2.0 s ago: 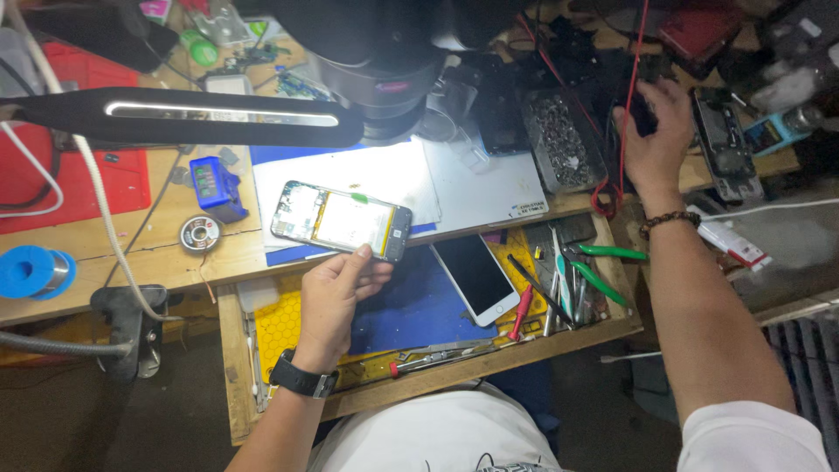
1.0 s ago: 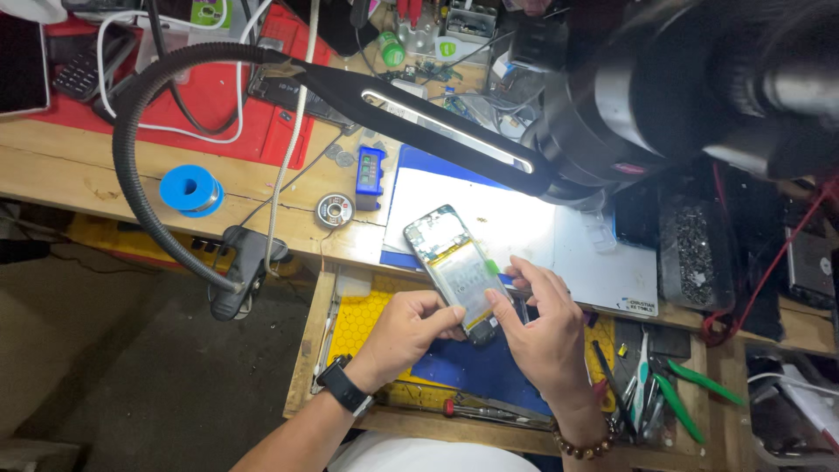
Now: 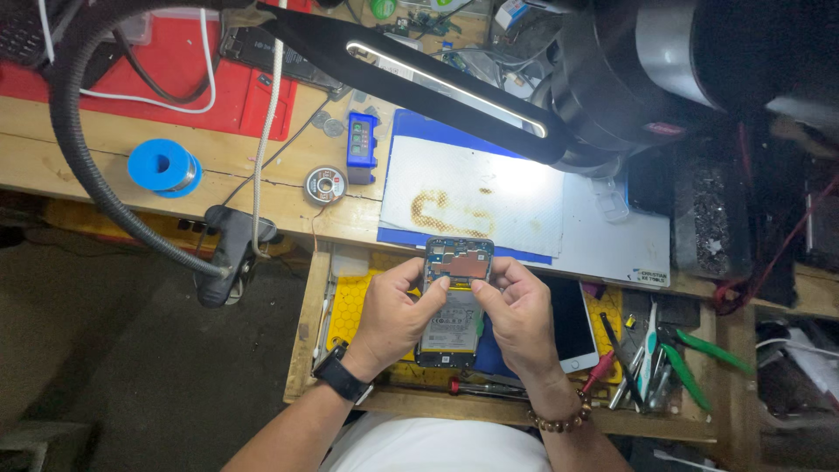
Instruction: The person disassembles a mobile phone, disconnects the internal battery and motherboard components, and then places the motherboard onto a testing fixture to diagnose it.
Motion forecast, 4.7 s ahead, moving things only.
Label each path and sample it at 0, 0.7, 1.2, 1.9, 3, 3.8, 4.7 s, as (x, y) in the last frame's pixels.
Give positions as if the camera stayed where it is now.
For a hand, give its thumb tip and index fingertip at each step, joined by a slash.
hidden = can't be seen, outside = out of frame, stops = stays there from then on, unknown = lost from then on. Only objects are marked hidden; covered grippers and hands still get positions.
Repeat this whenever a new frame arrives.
opened phone with yellow-edged battery: (454, 303) (450, 306) (460, 307) (491, 261) (565, 230) stops
left hand: (447, 282)/(453, 278) (449, 280)/(453, 277) (456, 286)/(458, 280) (465, 295)/(468, 266) (431, 313)/(428, 297) (440, 308)/(438, 290) (399, 293)/(395, 281)
right hand: (477, 284)/(470, 270) (473, 287)/(467, 270) (479, 287)/(472, 272) (494, 319)/(518, 233) (582, 453)/(613, 450) (548, 304)/(578, 291) outside

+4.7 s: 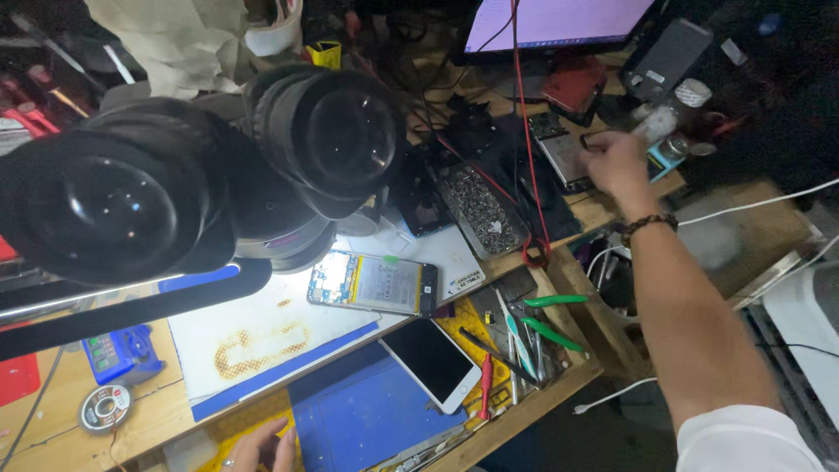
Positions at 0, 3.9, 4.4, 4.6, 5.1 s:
opened phone with orange flex cable: hidden (593, 81) (596, 86) (598, 96) (621, 157)
right hand: (580, 153)/(591, 143) (565, 96)/(600, 97) (569, 98)/(601, 98) (576, 108)/(597, 108) (613, 211)/(642, 177)

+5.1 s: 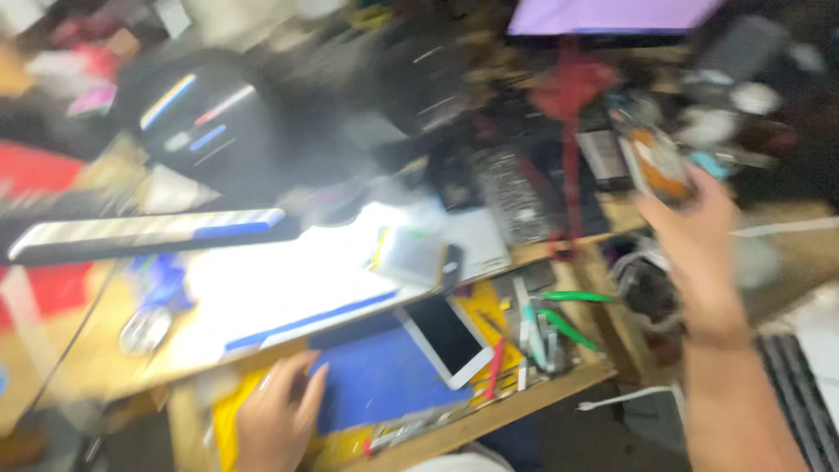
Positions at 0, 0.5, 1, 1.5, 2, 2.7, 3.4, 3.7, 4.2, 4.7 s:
opened phone with orange flex cable: (652, 151) (314, 421) (262, 457) (266, 451) (259, 454) (267, 456) (256, 376) (264, 358) (247, 348) (247, 348)
left hand: (322, 373)/(311, 359) (265, 440)/(285, 404) (260, 443)/(261, 408) (262, 431)/(271, 404) (264, 436)/(269, 407) (262, 428)/(273, 407) outside outside outside outside
right hand: (639, 205)/(672, 173) outside/(353, 387) (314, 469)/(305, 406) (280, 431)/(269, 410) (276, 433)/(265, 416) (299, 407)/(292, 393) (294, 389)/(286, 374) (305, 372)/(305, 385) (298, 424)/(295, 429) outside

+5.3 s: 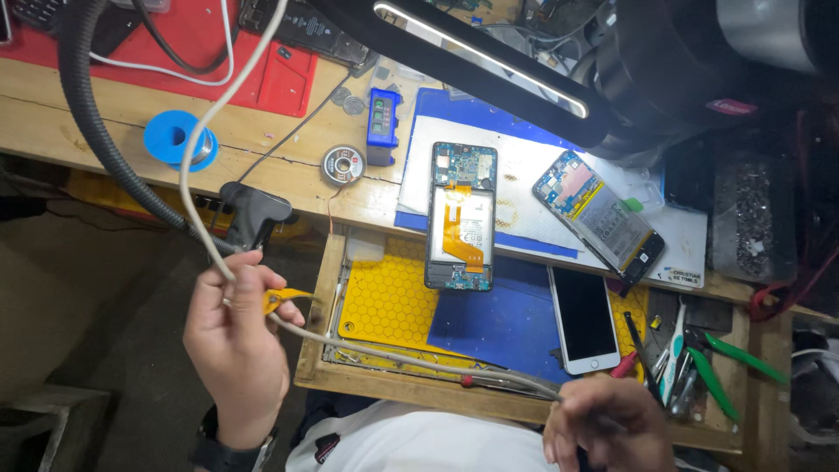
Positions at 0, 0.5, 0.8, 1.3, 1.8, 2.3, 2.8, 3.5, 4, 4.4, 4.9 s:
opened phone with orange flex cable: (461, 216) (461, 216) (467, 221) (467, 223) (466, 229) (470, 228) (470, 228) (468, 244) (464, 254) (451, 253) (415, 247)
white charging cable with orange tag: (233, 279) (282, 274) (284, 273) (283, 274) (282, 255) (291, 253) (295, 255) (284, 260) (278, 264) (270, 269) (259, 278)
left hand: (253, 269)/(257, 254) (422, 295)/(420, 277) (464, 272)/(468, 289) (468, 279)/(471, 291) (471, 282)/(477, 289) (472, 290)/(476, 297) (466, 294)/(472, 295) (464, 310)/(469, 302) (472, 296)/(418, 233) (488, 284)/(436, 212) (378, 251)/(423, 210)
right hand: (598, 436)/(559, 404) (462, 331)/(453, 330) (458, 322)/(454, 324) (461, 323)/(458, 322) (469, 314)/(466, 318) (483, 309)/(472, 299) (489, 304)/(476, 296) (491, 285)/(476, 275) (485, 299)/(475, 285) (471, 330)/(465, 298) (469, 349)/(471, 298)

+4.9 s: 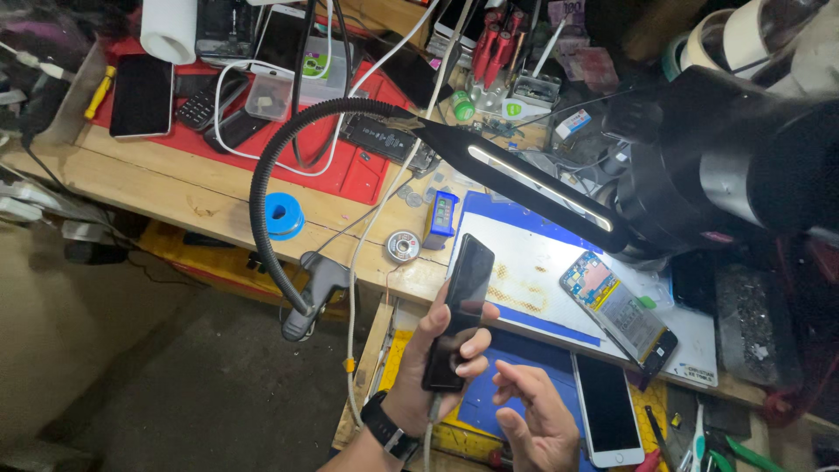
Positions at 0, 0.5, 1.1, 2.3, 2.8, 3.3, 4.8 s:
opened phone with orange flex cable: (460, 312) (451, 314) (451, 314) (450, 313) (449, 312) (454, 313) (485, 326)
white charging cable with orange tag: (351, 315) (351, 317) (351, 317) (356, 312) (359, 311) (360, 303) (379, 299)
left hand: (438, 308)/(471, 281) (417, 302)/(480, 302) (414, 301)/(486, 312) (411, 296)/(482, 297) (412, 297)/(480, 296) (418, 296)/(485, 303) (457, 310)/(510, 313)
right hand: (501, 411)/(503, 365) (492, 403)/(490, 368) (487, 399)/(485, 367) (485, 398)/(487, 369) (484, 396)/(486, 374) (483, 396)/(487, 375) (501, 391)/(509, 362)

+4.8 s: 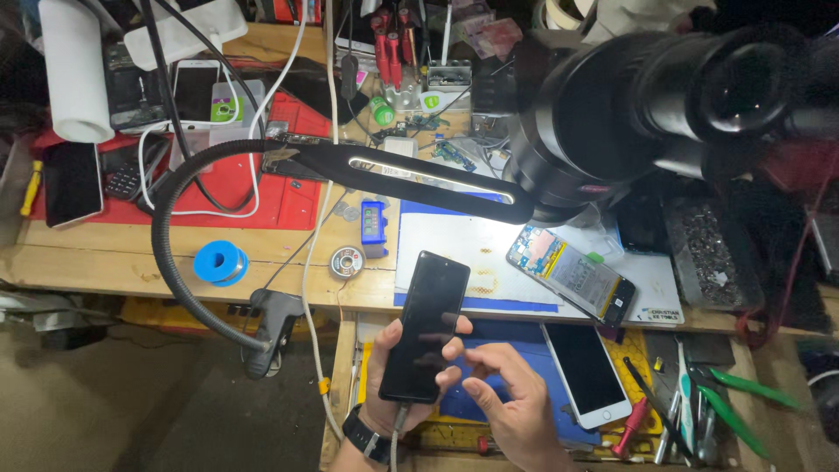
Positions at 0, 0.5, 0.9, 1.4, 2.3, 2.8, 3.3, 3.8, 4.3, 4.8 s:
opened phone with orange flex cable: (425, 328) (446, 334) (445, 343) (449, 343) (451, 350) (451, 346) (454, 353) (456, 355) (452, 353) (458, 357)
left hand: (393, 320)/(448, 307) (482, 367)/(432, 289) (437, 339)/(437, 325) (443, 335)/(447, 329) (448, 336)/(448, 329) (448, 336)/(449, 327) (452, 338)/(453, 331) stops
right hand: (463, 384)/(469, 353) (478, 346)/(464, 322) (475, 340)/(464, 314) (463, 335)/(466, 316) (457, 335)/(464, 325) (455, 335)/(452, 323) (455, 338)/(454, 325) (454, 339)/(464, 337) (463, 340)/(470, 329) (473, 341)/(476, 312)

